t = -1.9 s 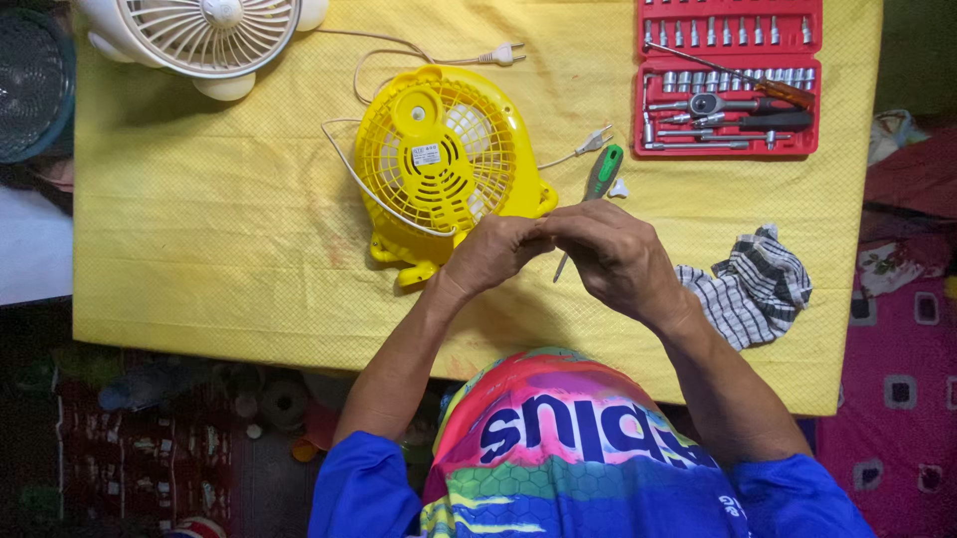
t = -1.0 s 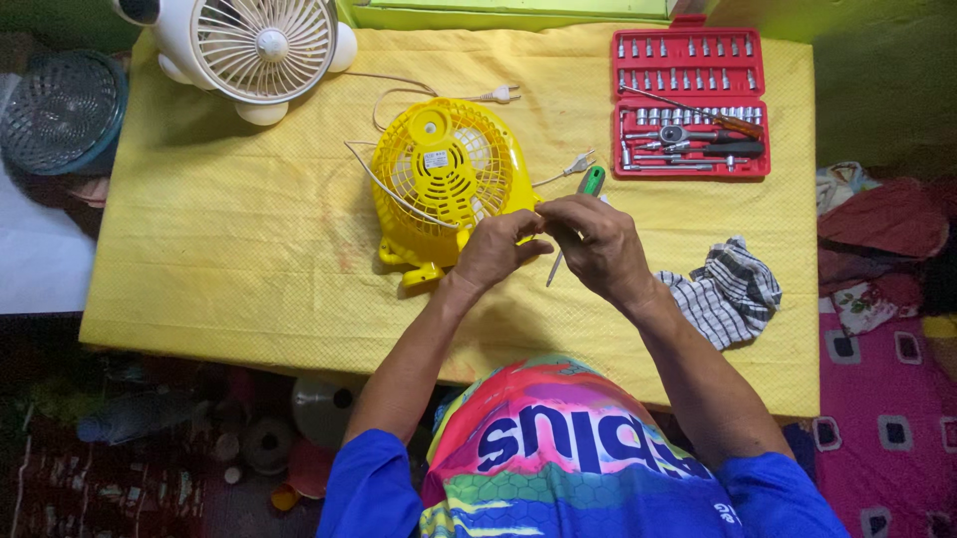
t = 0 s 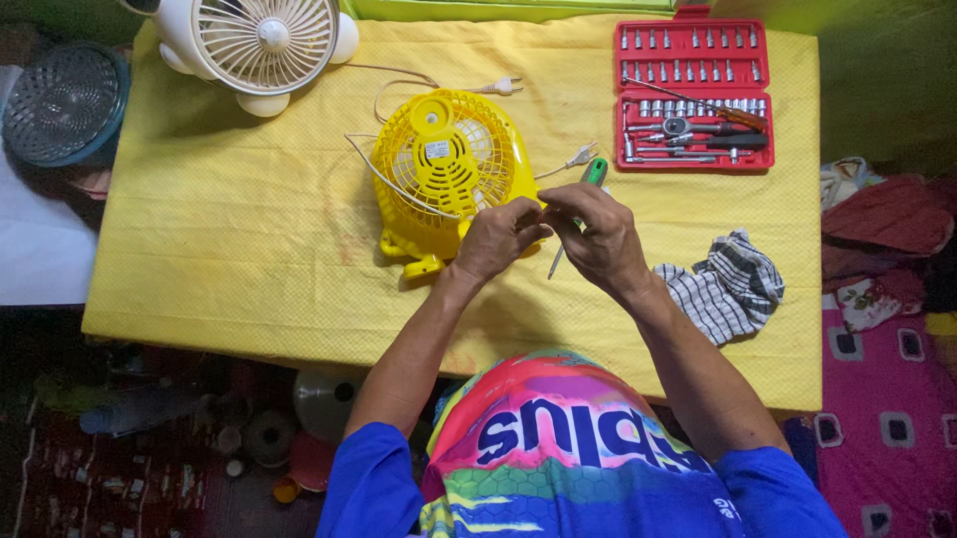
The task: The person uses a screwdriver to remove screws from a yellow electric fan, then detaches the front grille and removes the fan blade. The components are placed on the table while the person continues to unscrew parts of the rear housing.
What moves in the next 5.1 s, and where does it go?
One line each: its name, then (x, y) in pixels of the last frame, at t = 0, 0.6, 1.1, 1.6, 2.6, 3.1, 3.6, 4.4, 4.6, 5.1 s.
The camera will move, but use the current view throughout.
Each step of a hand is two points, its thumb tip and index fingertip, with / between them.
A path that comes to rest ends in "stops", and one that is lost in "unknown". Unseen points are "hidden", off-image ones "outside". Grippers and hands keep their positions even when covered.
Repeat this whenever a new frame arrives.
green-handled screwdriver: (589, 179) (589, 179) (603, 192) (617, 184) (560, 147) (559, 145) (548, 144) stops
left hand: (551, 231)/(536, 217) (557, 224)/(554, 209) (595, 214)/(584, 197) (593, 213)/(580, 183) (551, 169)/(549, 143) (551, 168)/(552, 143) (543, 170)/(546, 140) stops
right hand: (546, 214)/(543, 192) (631, 186)/(635, 181) (632, 180)/(643, 176) (627, 175)/(633, 168) (550, 160)/(557, 117) (545, 159)/(555, 119) (530, 163)/(551, 118) (533, 164)/(539, 116) (543, 159)/(534, 121) (541, 152)/(534, 124)

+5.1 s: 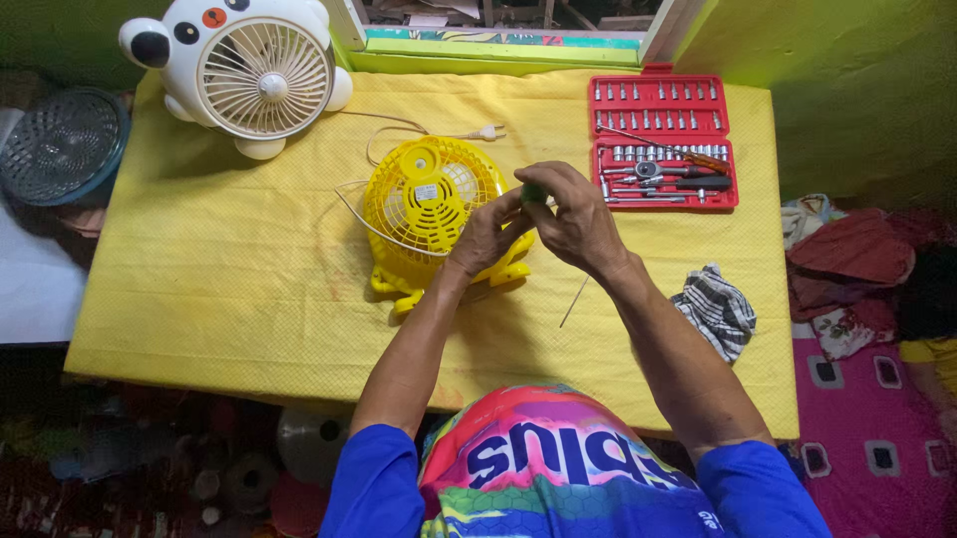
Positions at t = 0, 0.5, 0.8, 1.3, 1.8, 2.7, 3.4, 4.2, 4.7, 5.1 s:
right hand: (526, 198)/(519, 173) (533, 200)/(530, 164) (527, 202)/(534, 167) (529, 210)/(531, 174) (529, 206)/(524, 182) (531, 208)/(526, 181) (530, 203)/(525, 182) (523, 207)/(534, 173) (528, 204)/(533, 173) (533, 217)/(538, 179)

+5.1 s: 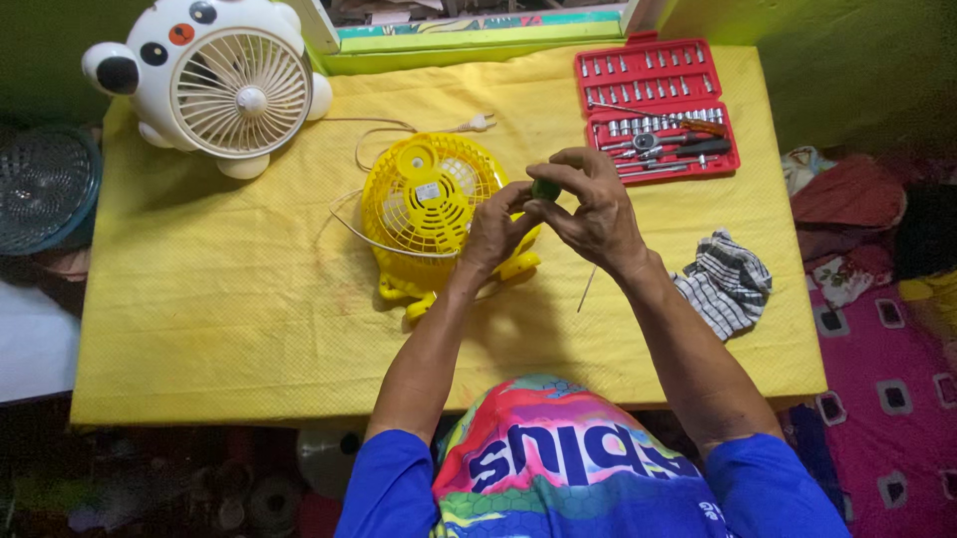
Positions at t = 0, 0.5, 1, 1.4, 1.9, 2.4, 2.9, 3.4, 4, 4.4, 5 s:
yellow electric fan: (440, 212) (440, 215) (445, 210) (449, 208) (451, 209) (452, 211) (454, 209) (453, 213) (465, 216) stops
green-handled screwdriver: (543, 191) (545, 198) (549, 192) (554, 184) (556, 186) (585, 186) (614, 193) (611, 192) (584, 174) (579, 175) (570, 194)
right hand: (537, 210)/(539, 172) (536, 211)/(530, 179) (545, 205)/(534, 174) (550, 194)/(541, 163) (551, 204)/(549, 167) (572, 186)/(571, 156) (613, 167)/(620, 143) (611, 165)/(620, 142) (566, 174)/(574, 147) (564, 177)/(569, 150) (551, 201)/(549, 165)

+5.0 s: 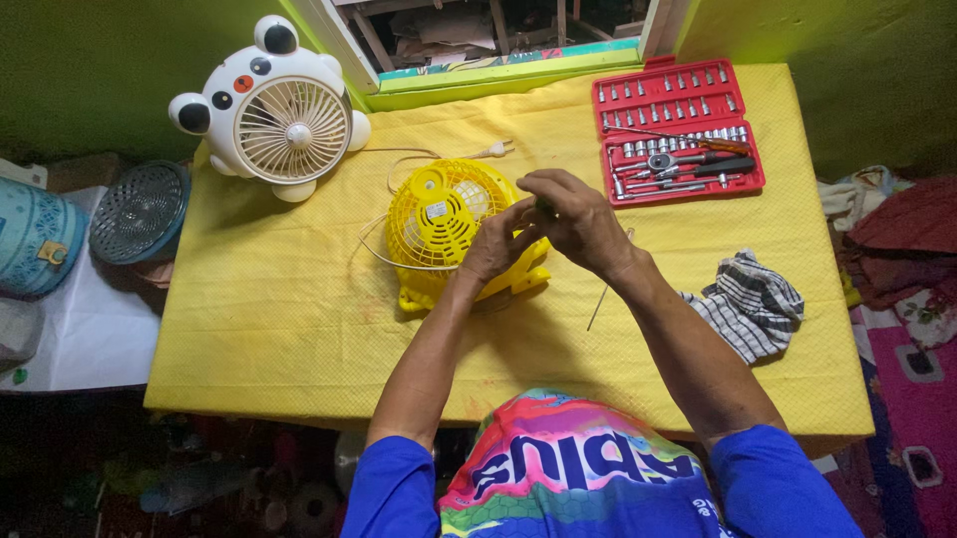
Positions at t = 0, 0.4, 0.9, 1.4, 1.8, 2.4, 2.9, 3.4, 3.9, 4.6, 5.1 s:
green-handled screwdriver: (544, 209) (538, 206) (542, 204) (541, 200) (540, 204) (586, 216) (578, 245) (576, 241) (560, 210) (494, 213) (489, 228)
left hand: (541, 229)/(539, 198) (544, 231)/(535, 204) (543, 229)/(540, 200) (546, 231)/(538, 204) (542, 227)/(537, 203) (510, 217)/(508, 191) (461, 270)/(478, 222) (509, 228)/(458, 176) (490, 271)/(501, 209) (510, 258)/(507, 219) (507, 263)/(508, 241)
right hand: (528, 217)/(523, 183) (529, 219)/(525, 184) (539, 211)/(528, 185) (538, 214)/(535, 179) (540, 216)/(533, 184) (584, 178)/(588, 154) (579, 197)/(588, 179) (589, 199)/(598, 183) (576, 186)/(586, 150) (496, 229)/(493, 195) (489, 242)/(485, 209)

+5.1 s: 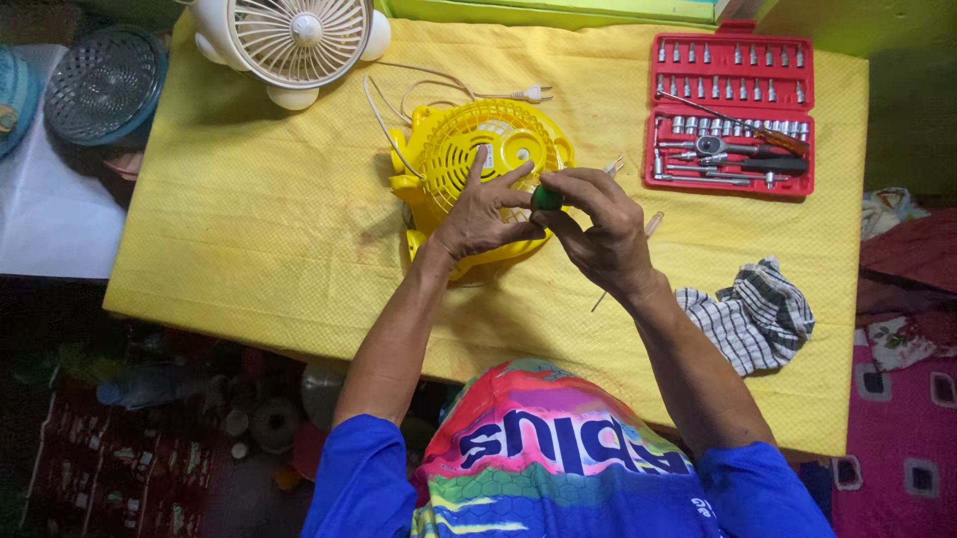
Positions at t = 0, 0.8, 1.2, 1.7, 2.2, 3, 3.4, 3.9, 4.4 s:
green-handled screwdriver: (544, 199) (545, 215) (544, 219) (546, 225) (548, 225) stops
right hand: (539, 213)/(546, 177) (526, 234)/(546, 196) (533, 241)/(537, 197) (535, 247)/(529, 209) (535, 248)/(529, 212) (544, 239)/(534, 207) stops

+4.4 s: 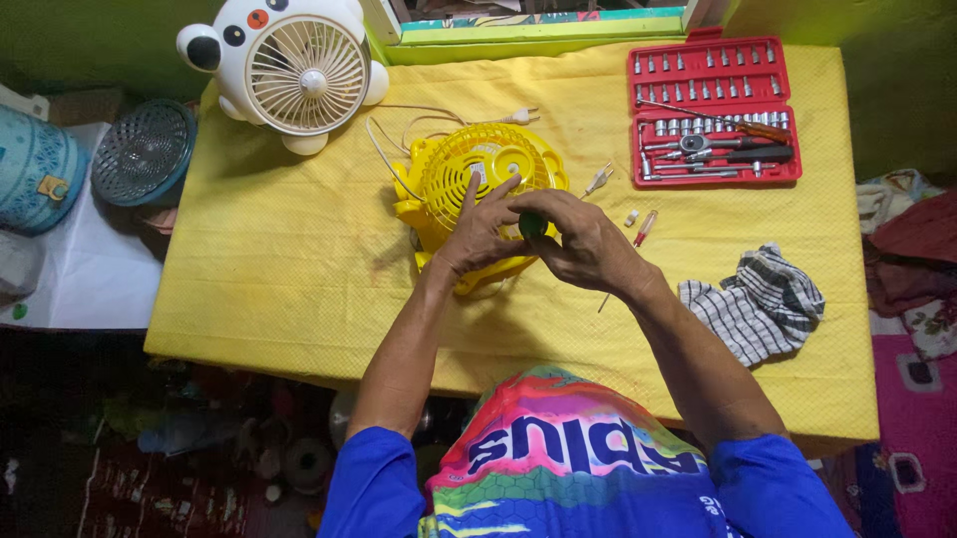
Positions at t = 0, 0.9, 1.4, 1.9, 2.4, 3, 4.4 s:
green-handled screwdriver: (532, 224) (535, 219) (536, 218) (535, 219) (541, 216) (538, 215) (607, 194)
left hand: (533, 251)/(539, 221) (538, 247)/(536, 206) (535, 253)/(534, 220) (541, 243)/(534, 201) (537, 251)/(535, 215) (542, 240)/(532, 207) (535, 224)/(525, 169)
right hand: (525, 239)/(510, 204) (529, 240)/(519, 203) (531, 233)/(519, 200) (526, 243)/(521, 204) (534, 229)/(526, 195) (535, 231)/(526, 195) (615, 165)/(631, 126)

